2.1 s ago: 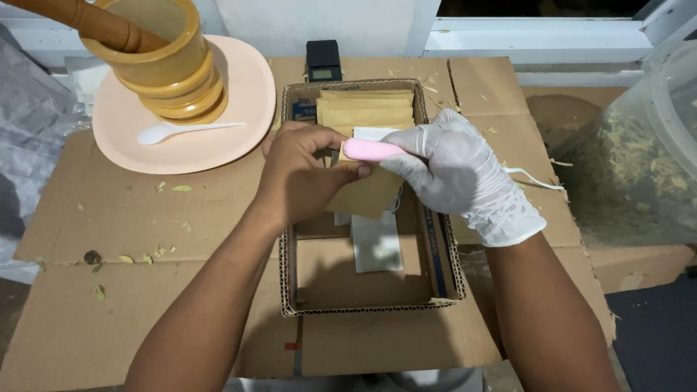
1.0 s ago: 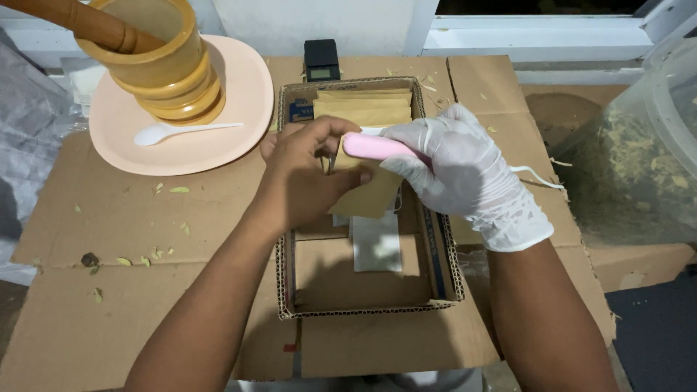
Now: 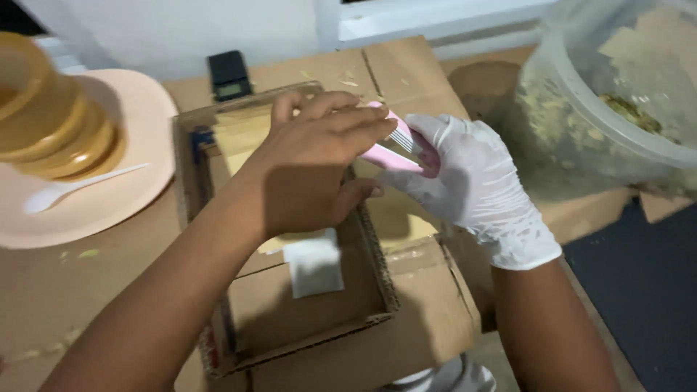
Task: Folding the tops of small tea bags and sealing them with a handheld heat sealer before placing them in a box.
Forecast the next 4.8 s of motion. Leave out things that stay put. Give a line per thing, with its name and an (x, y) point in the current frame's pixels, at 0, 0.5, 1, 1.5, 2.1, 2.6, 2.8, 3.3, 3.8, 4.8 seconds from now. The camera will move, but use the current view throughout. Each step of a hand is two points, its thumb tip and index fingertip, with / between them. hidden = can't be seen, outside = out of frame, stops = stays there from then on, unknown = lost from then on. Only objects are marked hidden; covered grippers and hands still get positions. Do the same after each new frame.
pink handheld heat sealer: (412, 152) (454, 162) (438, 210) stops
kraft paper sachet: (272, 237) (272, 237) (272, 237) (265, 200) (263, 201) (242, 195) (228, 190) (242, 179) (239, 172) (217, 193)
left hand: (376, 191)/(394, 125) (436, 206)/(421, 201) (390, 190)/(402, 143) (257, 205)/(236, 164) (249, 190)/(236, 157) (228, 173)/(219, 151) (216, 164)/(194, 145) (224, 165)/(200, 148) (221, 159)/(202, 141) (215, 165)/(201, 152)
right hand: (380, 169)/(426, 162) (432, 195)/(459, 183) (404, 171)/(436, 149) (273, 182)/(269, 144) (270, 182)/(267, 150) (255, 161)/(261, 123) (253, 159)/(271, 99) (267, 157)/(279, 88) (287, 143)/(273, 83) (257, 142)/(240, 130)

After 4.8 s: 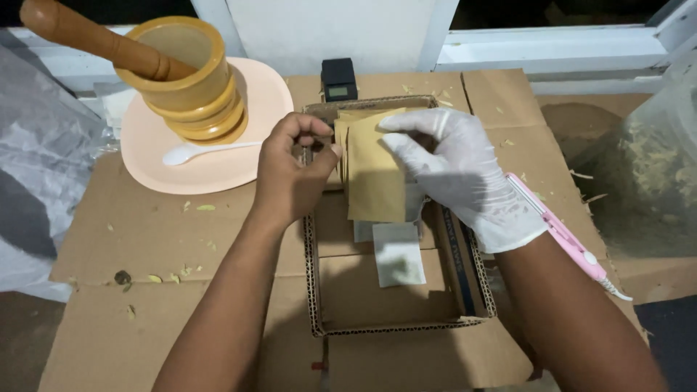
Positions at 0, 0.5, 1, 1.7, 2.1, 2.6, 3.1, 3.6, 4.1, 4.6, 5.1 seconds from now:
kraft paper sachet: (376, 169) (323, 159) (310, 172) (324, 151) stops
white tea bag: (399, 255) (399, 255) (399, 255) (399, 255) (399, 255) (399, 255) (398, 250) (403, 214) (399, 216) (399, 215) (404, 225)
left hand: (336, 149)/(328, 136) (328, 175)/(311, 156) (320, 167)/(301, 159) (308, 161)/(299, 154) (331, 163)/(326, 154) (393, 221)/(394, 191) (366, 208)/(371, 226) (372, 187)/(368, 196) (370, 188)/(374, 188) (378, 196)/(382, 187) (466, 188)/(463, 183)
right hand: (390, 136)/(379, 122) (324, 126)/(317, 127) (299, 129)/(289, 138) (348, 138)/(328, 142) (365, 155)/(352, 149) (431, 184)/(409, 155) (407, 213)/(409, 207) (399, 194)/(407, 177) (413, 205)/(436, 194) (418, 202)/(423, 184) (486, 190)/(487, 180)

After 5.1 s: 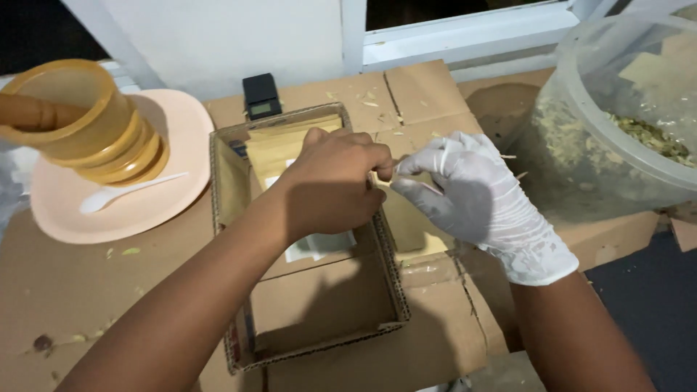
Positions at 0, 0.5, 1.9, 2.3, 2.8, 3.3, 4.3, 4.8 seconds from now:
pink handheld heat sealer: hidden hidden (482, 180) (493, 184) (438, 175) (271, 190) (307, 190) (296, 194)
white tea bag: (316, 195) (316, 195) (316, 195) (316, 195) (316, 195) (313, 199) (308, 207) (312, 208)
left hand: (377, 192)/(374, 187) (403, 183)/(397, 168) (429, 195)/(425, 191) (439, 199)/(424, 190) (349, 192)/(336, 163) (297, 218)/(278, 205) (289, 195)/(278, 203) (295, 202)/(289, 205)
right hand: (398, 191)/(397, 180) (418, 192)/(420, 179) (436, 186)/(445, 182) (446, 214)/(478, 203) (419, 186)/(388, 129) (323, 186)/(313, 145) (351, 196)/(329, 162) (341, 193)/(321, 163)

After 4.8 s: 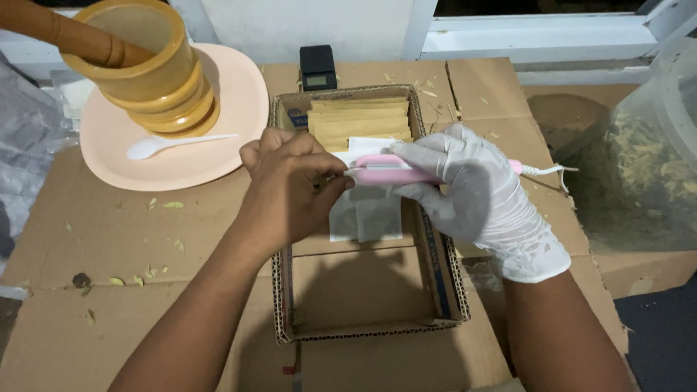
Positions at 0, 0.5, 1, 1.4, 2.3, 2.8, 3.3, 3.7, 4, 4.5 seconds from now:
pink handheld heat sealer: (409, 172) (405, 174) (407, 173) (402, 177) (394, 172) (390, 167) (377, 157) stops
left hand: (356, 182)/(349, 185) (354, 183)/(350, 182) (356, 184)/(344, 192) (353, 184)/(350, 186) (370, 194)/(361, 168) (367, 198)/(351, 149) (351, 190)/(341, 137) (351, 190)/(345, 149) (351, 190)/(343, 151) (347, 187)/(345, 148)
right hand: (405, 180)/(393, 146) (391, 189)/(385, 146) (391, 186)/(386, 148) (412, 183)/(384, 145) (399, 180)/(381, 149) (386, 176)/(389, 151) (372, 166)/(381, 150) (375, 162)/(384, 151) (374, 162)/(381, 149) (373, 161)/(377, 155)

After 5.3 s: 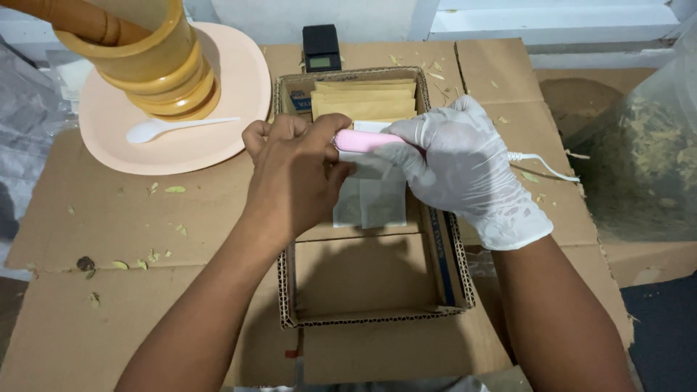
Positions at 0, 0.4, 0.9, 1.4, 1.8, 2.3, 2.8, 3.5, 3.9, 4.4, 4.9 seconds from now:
left hand: (344, 171)/(349, 130) (344, 169)/(351, 140) (343, 172)/(349, 142) (344, 171)/(351, 142) (342, 174)/(348, 143) (346, 172)/(352, 140) (344, 175)/(351, 143) (344, 175)/(350, 133) (348, 176)/(350, 135) (349, 174)/(353, 149) (348, 176)/(352, 145)
right hand: (374, 146)/(390, 158) (375, 144)/(390, 162) (374, 148)/(382, 150) (375, 146)/(398, 168) (377, 148)/(391, 158) (375, 147)/(382, 152) (375, 146)/(403, 165) (377, 147)/(392, 155) (376, 146)/(398, 161) (379, 148)/(392, 155) (374, 149)/(381, 156)

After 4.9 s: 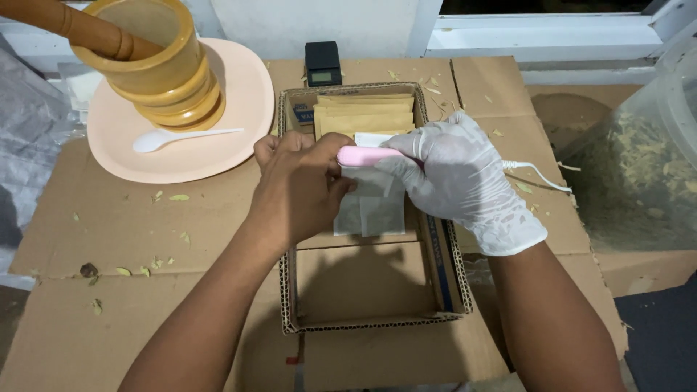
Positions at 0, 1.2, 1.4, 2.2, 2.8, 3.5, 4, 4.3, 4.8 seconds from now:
pink handheld heat sealer: (384, 157) (382, 160) (379, 163) (394, 151) (398, 150) (536, 168) (541, 192) (544, 183) (550, 187)
white tea bag: (368, 180) (367, 183) (367, 184) (353, 185) (347, 182) (394, 169) stops
left hand: (348, 185)/(352, 156) (349, 188)/(349, 147) (352, 188)/(351, 145) (329, 187)/(326, 135) (340, 182)/(342, 142) (491, 189)/(504, 171) (484, 190)/(509, 193) (488, 173)/(495, 165) (486, 188)/(481, 155)
right hand: (375, 159)/(381, 166) (377, 160)/(386, 151) (379, 163)/(389, 151) (384, 164)/(394, 139) (392, 166)/(402, 141) (500, 183)/(556, 192) (506, 187)/(553, 203) (519, 171)/(550, 155) (480, 201)/(491, 179)

